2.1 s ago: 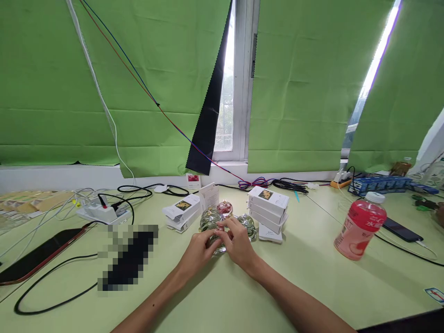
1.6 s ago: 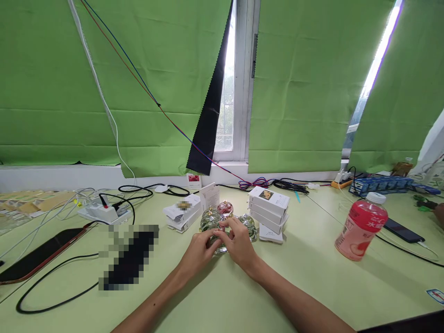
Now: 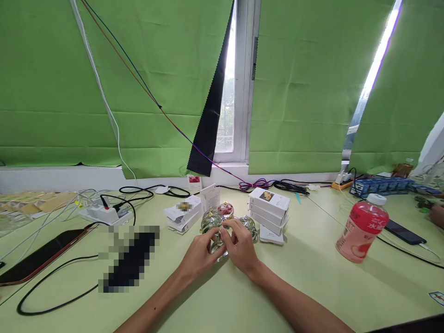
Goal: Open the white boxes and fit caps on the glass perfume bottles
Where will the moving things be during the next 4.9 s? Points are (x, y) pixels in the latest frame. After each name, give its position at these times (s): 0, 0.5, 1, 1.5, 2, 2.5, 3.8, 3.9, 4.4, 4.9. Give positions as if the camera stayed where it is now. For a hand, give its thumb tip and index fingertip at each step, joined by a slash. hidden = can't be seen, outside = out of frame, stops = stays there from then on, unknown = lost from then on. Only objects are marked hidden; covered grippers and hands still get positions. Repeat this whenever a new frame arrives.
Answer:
green glass perfume bottle: (218, 246) (219, 245) (218, 247) (216, 246) (212, 244) (207, 241) (191, 228) stops
left hand: (225, 242)/(224, 238) (224, 244)/(223, 222) (224, 244)/(227, 226) (221, 244)/(225, 227) (217, 242)/(222, 229) (212, 237)/(215, 227) (193, 224)/(191, 213) (194, 224)/(191, 212) (195, 224)/(192, 211) (198, 223)/(192, 207)

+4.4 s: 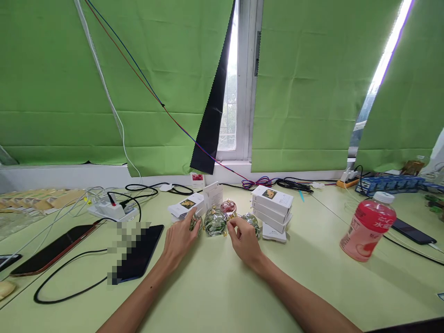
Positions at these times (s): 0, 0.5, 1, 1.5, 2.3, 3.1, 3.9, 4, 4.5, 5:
left hand: (198, 220)/(195, 208) (201, 220)/(195, 204) (199, 218)/(195, 206) (212, 224)/(211, 217) (214, 228)/(213, 219) (215, 231)/(211, 225) (213, 235)/(209, 223) (212, 235)/(209, 223) (213, 236)/(210, 227) (212, 235)/(212, 231)
right hand: (230, 224)/(228, 231) (229, 227)/(226, 232) (228, 233)/(224, 235) (228, 237)/(223, 235) stops

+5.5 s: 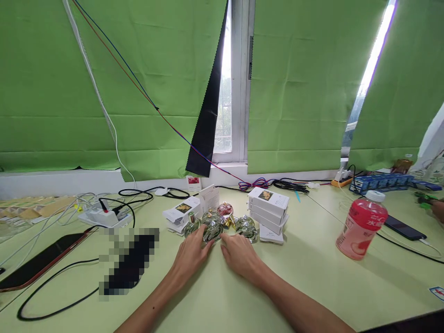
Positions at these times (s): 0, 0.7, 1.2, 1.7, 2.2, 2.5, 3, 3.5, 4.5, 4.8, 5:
green glass perfume bottle: (212, 228) (212, 230) (212, 235) (209, 237) stops
right hand: (226, 246)/(222, 244) (228, 238)/(223, 233) (232, 238)/(225, 225) (225, 244)/(218, 225) (225, 244)/(219, 229) (226, 243)/(220, 230) (224, 238)/(224, 217) (226, 240)/(225, 217) (225, 243)/(218, 225) (225, 243)/(216, 227) (224, 243)/(216, 228)

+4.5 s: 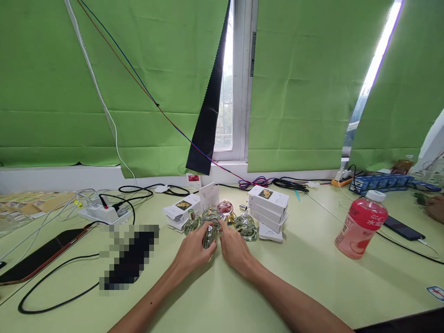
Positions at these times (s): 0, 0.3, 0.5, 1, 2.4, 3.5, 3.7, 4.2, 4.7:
green glass perfume bottle: (209, 236) (209, 236) (209, 236) (209, 236) (211, 237) (218, 241) stops
left hand: (212, 240)/(215, 227) (213, 240)/(217, 227) (214, 240)/(217, 227) (214, 240)/(217, 227) (215, 241)/(219, 227) (223, 241)/(224, 231) (223, 241)/(225, 233) (222, 240)/(224, 238) (222, 241)/(224, 238)
right hand: (225, 240)/(218, 223) (224, 240)/(216, 225) (224, 240)/(215, 226) (224, 241)/(216, 224) (224, 229)/(216, 227) (225, 225)/(218, 225) (223, 226)/(216, 227) stops

